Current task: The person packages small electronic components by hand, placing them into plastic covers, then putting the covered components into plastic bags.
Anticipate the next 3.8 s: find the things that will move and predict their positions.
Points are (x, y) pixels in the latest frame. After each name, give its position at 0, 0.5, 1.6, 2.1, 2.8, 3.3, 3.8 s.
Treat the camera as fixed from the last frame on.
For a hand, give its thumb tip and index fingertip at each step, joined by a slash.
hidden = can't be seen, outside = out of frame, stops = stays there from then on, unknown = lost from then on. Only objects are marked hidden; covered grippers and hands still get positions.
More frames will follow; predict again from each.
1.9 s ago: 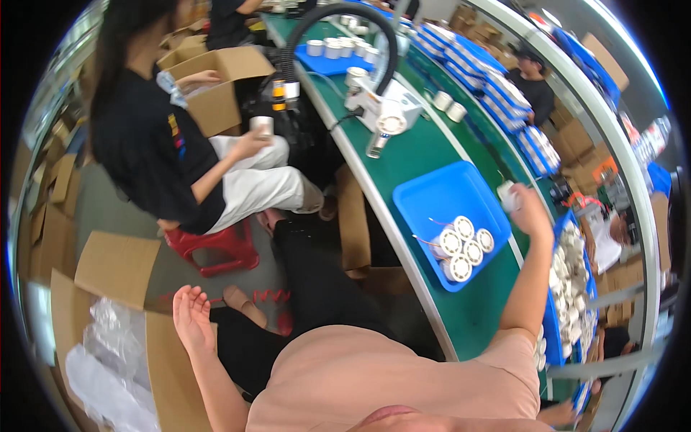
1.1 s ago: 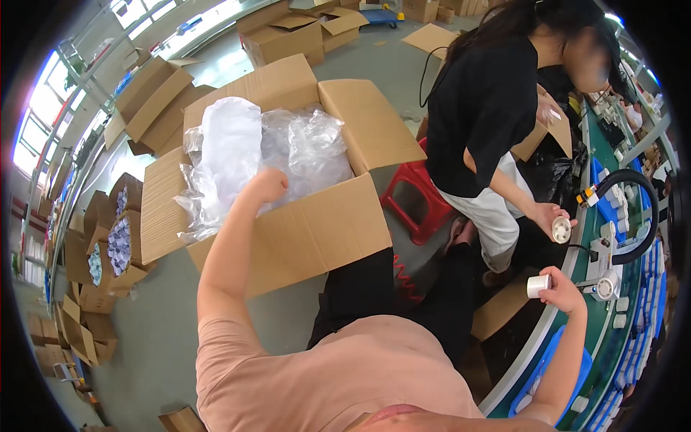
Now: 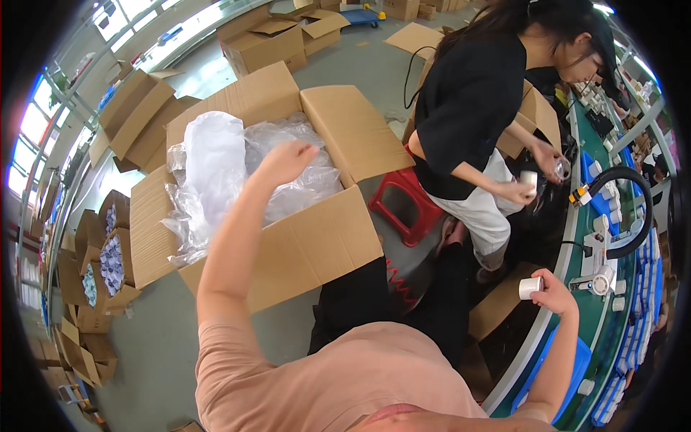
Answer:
white cylindrical component with wire: (530, 288) (556, 232) (526, 220) (420, 258) (391, 286) (387, 287) (378, 278)
clear plastic cover: hidden hidden (330, 144) (421, 212) (415, 254) (408, 255) (394, 238)
small clear plastic bag: hidden hidden (335, 136) (424, 203) (423, 250) (425, 250) (422, 233)
left hand: (318, 166)/(311, 164) (323, 159)/(315, 141) (326, 165)/(324, 141) (401, 214)/(429, 215) (401, 250)/(417, 251) (389, 250)/(415, 249) (378, 233)/(407, 239)
right hand: (532, 296)/(534, 278) (552, 243)/(560, 230) (526, 228)/(531, 216) (417, 282)/(426, 263) (435, 249)/(436, 240) (461, 226)/(454, 226) (467, 245)/(467, 236)

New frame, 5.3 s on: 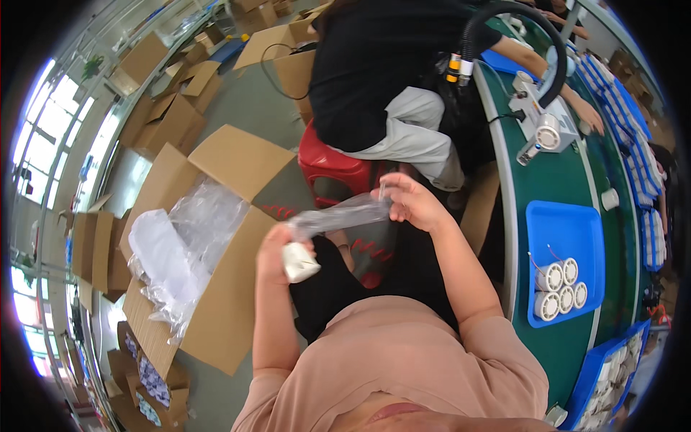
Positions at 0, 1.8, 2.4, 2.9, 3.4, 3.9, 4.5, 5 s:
white cylindrical component with wire: (299, 261) (199, 238) (260, 207) (298, 207) (314, 223) (333, 230) (334, 233) (340, 234)
clear plastic cover: (380, 201) (448, 114) (441, 123) (437, 123) (369, 184) (355, 212) (354, 223) (345, 232)
left hand: (281, 226)/(292, 225) (181, 238)/(191, 220) (242, 218)/(246, 198) (298, 221)/(285, 196) (294, 213)/(318, 208) (305, 219)/(334, 216) (311, 223)/(338, 218) (311, 224)/(339, 211)
right hand: (392, 196)/(382, 178) (454, 101)/(445, 105) (462, 100)/(446, 105) (454, 110)/(439, 110) (374, 206)/(375, 157) (364, 235)/(350, 200) (361, 246)/(349, 212) (354, 255)/(346, 218)

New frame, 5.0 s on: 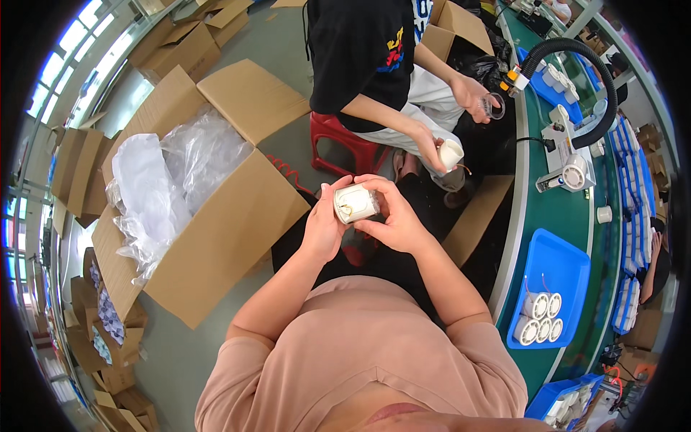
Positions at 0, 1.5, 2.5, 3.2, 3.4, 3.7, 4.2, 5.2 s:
white cylindrical component with wire: (354, 203) (480, 195) (591, 309) (601, 292) stops
white cylindrical component with wire: (553, 306) (553, 306) (553, 306) (549, 213) (508, 141) (483, 122) (484, 122) (488, 174)
clear plastic cover: (360, 202) (482, 193) (591, 309) (601, 292) stops
left hand: (322, 183)/(353, 177) (288, 167)/(306, 157) (295, 151)/(301, 143) (260, 166)/(265, 159) (269, 170)/(273, 163) (223, 192)/(224, 186) (197, 178)/(193, 167) (201, 167)/(201, 166)
right hand: (359, 228)/(362, 187) (450, 219)/(444, 177) (593, 300)/(603, 296) (543, 221)/(543, 202) (501, 140)/(502, 133) (486, 118)/(478, 115) (510, 120)/(502, 117) (505, 174)/(493, 166)

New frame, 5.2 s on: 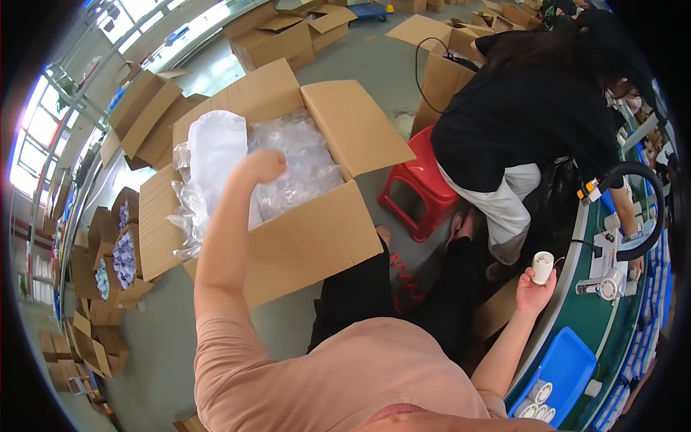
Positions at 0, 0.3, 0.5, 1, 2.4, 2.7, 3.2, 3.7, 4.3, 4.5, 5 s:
white cylindrical component with wire: (542, 267) (510, 257) (513, 259) (504, 259) (495, 268) (488, 271) (477, 275) (453, 264) (412, 280) (412, 290) (406, 274)
clear plastic cover: hidden hidden hidden hidden hidden hidden (298, 133) (290, 128) (440, 247) (457, 255) (539, 197)
left hand: (286, 169)/(284, 168) (285, 174)/(287, 162) (281, 182)/(281, 160) (280, 162)/(280, 148) (309, 152)/(311, 148) (316, 173)/(312, 158) (300, 135)/(292, 130) (270, 130)/(301, 132) (419, 236)/(448, 261) (425, 246)/(451, 277) (421, 250)/(442, 274)
right hand: (554, 269)/(546, 259) (529, 256)/(521, 247) (530, 260)/(522, 249) (522, 262)/(515, 249) (511, 271)/(504, 259) (507, 272)/(498, 261) (498, 273)/(489, 264) (475, 257)/(467, 252) (451, 271)/(469, 240) (453, 265)/(463, 234) (541, 196)/(554, 204)

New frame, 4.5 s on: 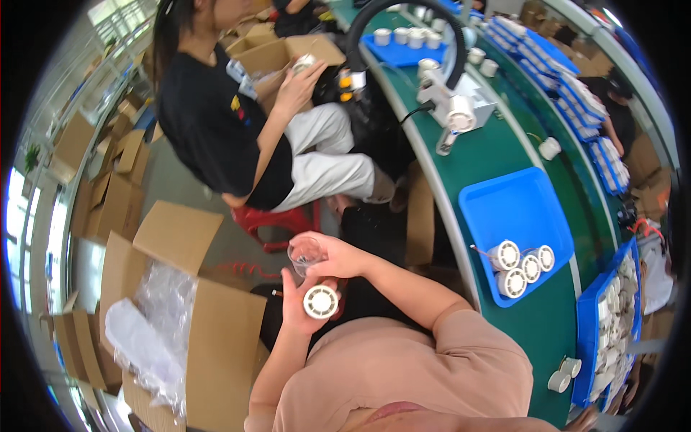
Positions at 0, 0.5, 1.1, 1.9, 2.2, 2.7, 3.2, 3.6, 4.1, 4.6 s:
white cylindrical component with wire: (321, 301) (309, 297) (295, 287) (275, 282) (262, 277) (269, 282) (282, 279) (293, 280) (300, 281) (298, 284)
clear plastic cover: (304, 255) (336, 134) (356, 127) (334, 181) (304, 233) (300, 256) (302, 263) (307, 270) (304, 279) (301, 283)
left hand: (280, 273)/(321, 271) (285, 277)/(316, 275) (281, 277)/(302, 266) (260, 285)/(268, 261) (245, 278)/(252, 261) (277, 291)/(258, 266) (286, 298)/(265, 270) (298, 302)/(275, 272) (306, 305)/(281, 275) (304, 310)/(278, 277)
right hand: (308, 264)/(294, 236) (335, 133)/(356, 123) (341, 125)/(360, 117) (335, 160)/(332, 156) (312, 226)/(302, 213) (313, 266)/(295, 240) (314, 276)/(296, 250) (318, 279)/(300, 258) (316, 287)/(297, 265) (314, 295)/(293, 267)

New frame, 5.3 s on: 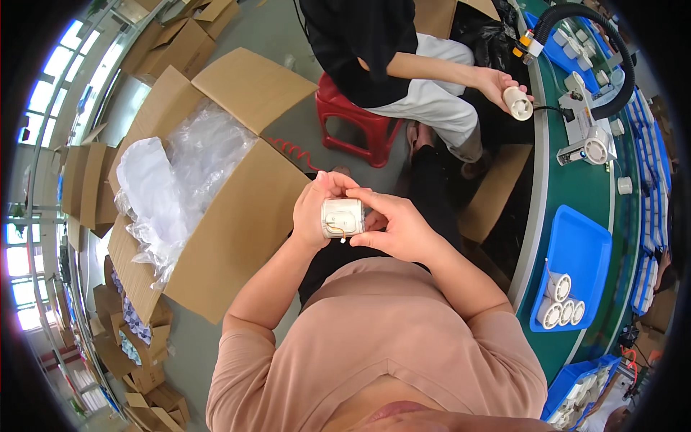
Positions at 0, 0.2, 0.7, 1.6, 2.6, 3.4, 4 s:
white cylindrical component with wire: (342, 217) (334, 210) (425, 178) (621, 247) hidden (630, 307) (630, 307)
clear plastic cover: (345, 217) (337, 210) (428, 179) (621, 250) hidden (630, 307) (630, 307)
clear plastic bag with a cover inside: hidden hidden hidden hidden (203, 100) (222, 115) (286, 167)
left hand: (320, 171)/(356, 187) (316, 150)/(337, 160) (222, 161)/(223, 158) (222, 132)/(218, 116) (195, 112)/(197, 108) (213, 116)/(217, 113) (281, 158)/(297, 156)
right hand: (361, 243)/(352, 197) (356, 233)/(349, 187) (440, 199)/(446, 162) (616, 255)/(630, 252) (650, 204)/(660, 193) (464, 175)/(459, 153) (339, 141)/(333, 119)

